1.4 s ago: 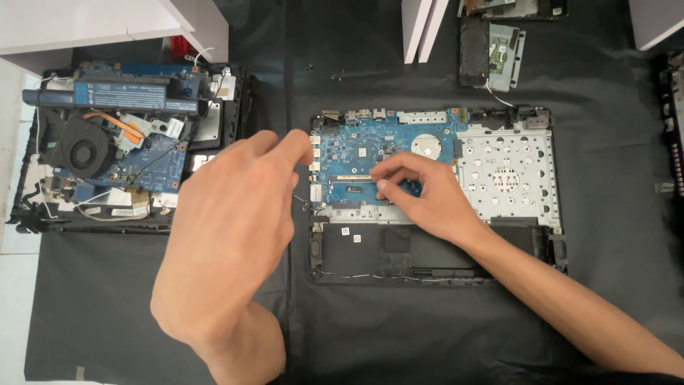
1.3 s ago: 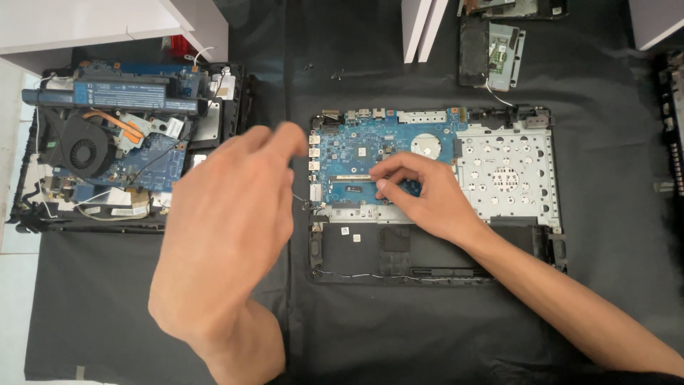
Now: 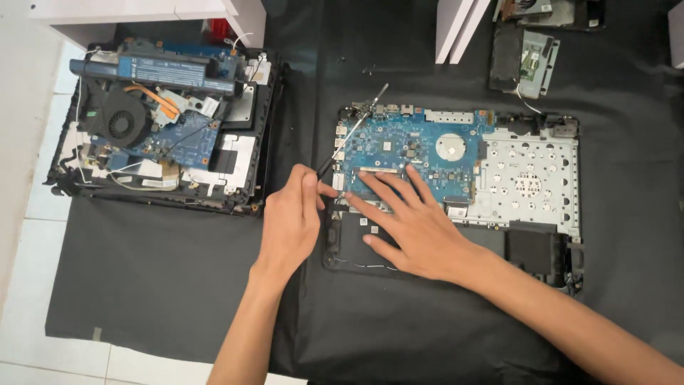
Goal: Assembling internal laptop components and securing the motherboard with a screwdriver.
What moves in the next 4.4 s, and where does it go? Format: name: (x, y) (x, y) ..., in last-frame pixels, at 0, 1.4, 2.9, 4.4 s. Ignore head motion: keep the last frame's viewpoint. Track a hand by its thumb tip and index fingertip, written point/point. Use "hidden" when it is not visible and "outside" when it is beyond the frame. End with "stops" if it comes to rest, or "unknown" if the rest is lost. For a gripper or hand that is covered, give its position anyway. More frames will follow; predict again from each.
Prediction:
black-handled screwdriver: (344, 140) (355, 173) stops
left hand: (312, 172)/(317, 185) (322, 187)/(325, 194) stops

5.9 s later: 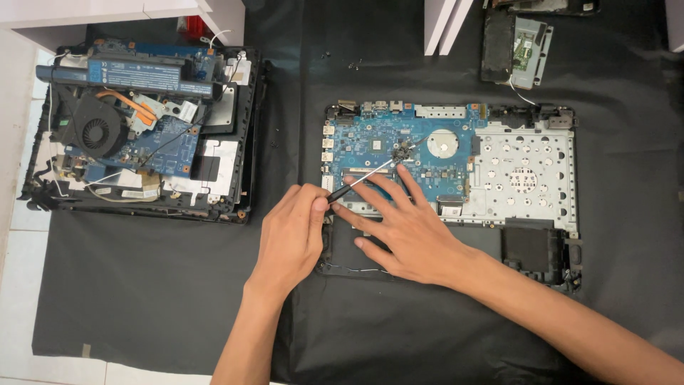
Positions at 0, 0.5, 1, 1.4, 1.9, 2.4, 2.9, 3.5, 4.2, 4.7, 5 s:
left hand: (323, 196)/(323, 201) (315, 192)/(317, 197) (313, 190)/(315, 199) (313, 189)/(315, 200) (314, 190)/(316, 199) (312, 190)/(315, 201) (310, 190)/(314, 201) (311, 194)/(313, 204) (316, 199)/(314, 208) stops

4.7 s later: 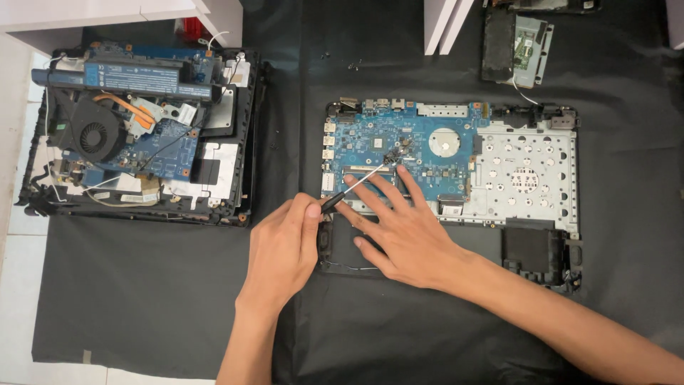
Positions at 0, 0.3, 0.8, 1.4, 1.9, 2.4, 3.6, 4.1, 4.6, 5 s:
black-handled screwdriver: (351, 188) (349, 186) (337, 178) (337, 175) (338, 175) (338, 176) (342, 180) (353, 186) (349, 184) (347, 181)
left hand: (315, 203)/(319, 208) (314, 202)/(318, 207) (304, 195)/(310, 206) (304, 192)/(309, 205) (307, 193)/(308, 205) (306, 195)/(309, 207) (309, 196)/(311, 205) (318, 202)/(319, 205) (315, 200)/(316, 207) (313, 198)/(312, 207)
right hand: (356, 243)/(339, 203) (357, 243)/(338, 200) (363, 235)/(353, 204) (341, 204)/(341, 193) (342, 204)/(341, 196) (341, 201)/(342, 195) (351, 204)/(346, 194) (353, 207)/(339, 189) (349, 207)/(338, 188) (344, 205)/(336, 187)

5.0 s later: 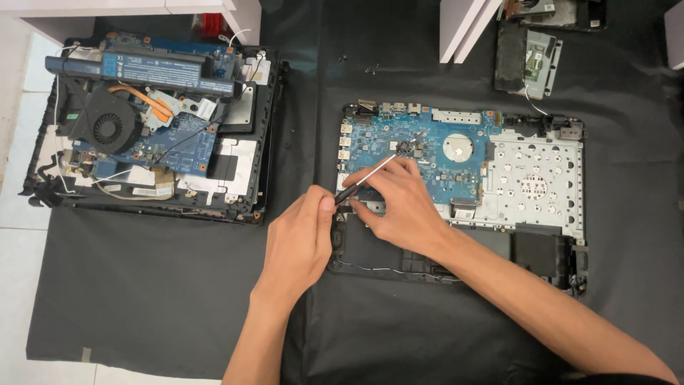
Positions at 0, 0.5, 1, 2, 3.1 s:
black-handled screwdriver: (361, 181) (363, 181) (362, 181) (314, 159) (325, 160)
left hand: (328, 196)/(326, 206) (329, 197)/(326, 207) (328, 197)/(328, 205) (300, 186)/(293, 186) (322, 185)/(306, 212)
right hand: (356, 205)/(349, 187) (354, 205)/(349, 187) (350, 203)/(347, 188) (359, 203)/(355, 193) (570, 79)/(558, 82)

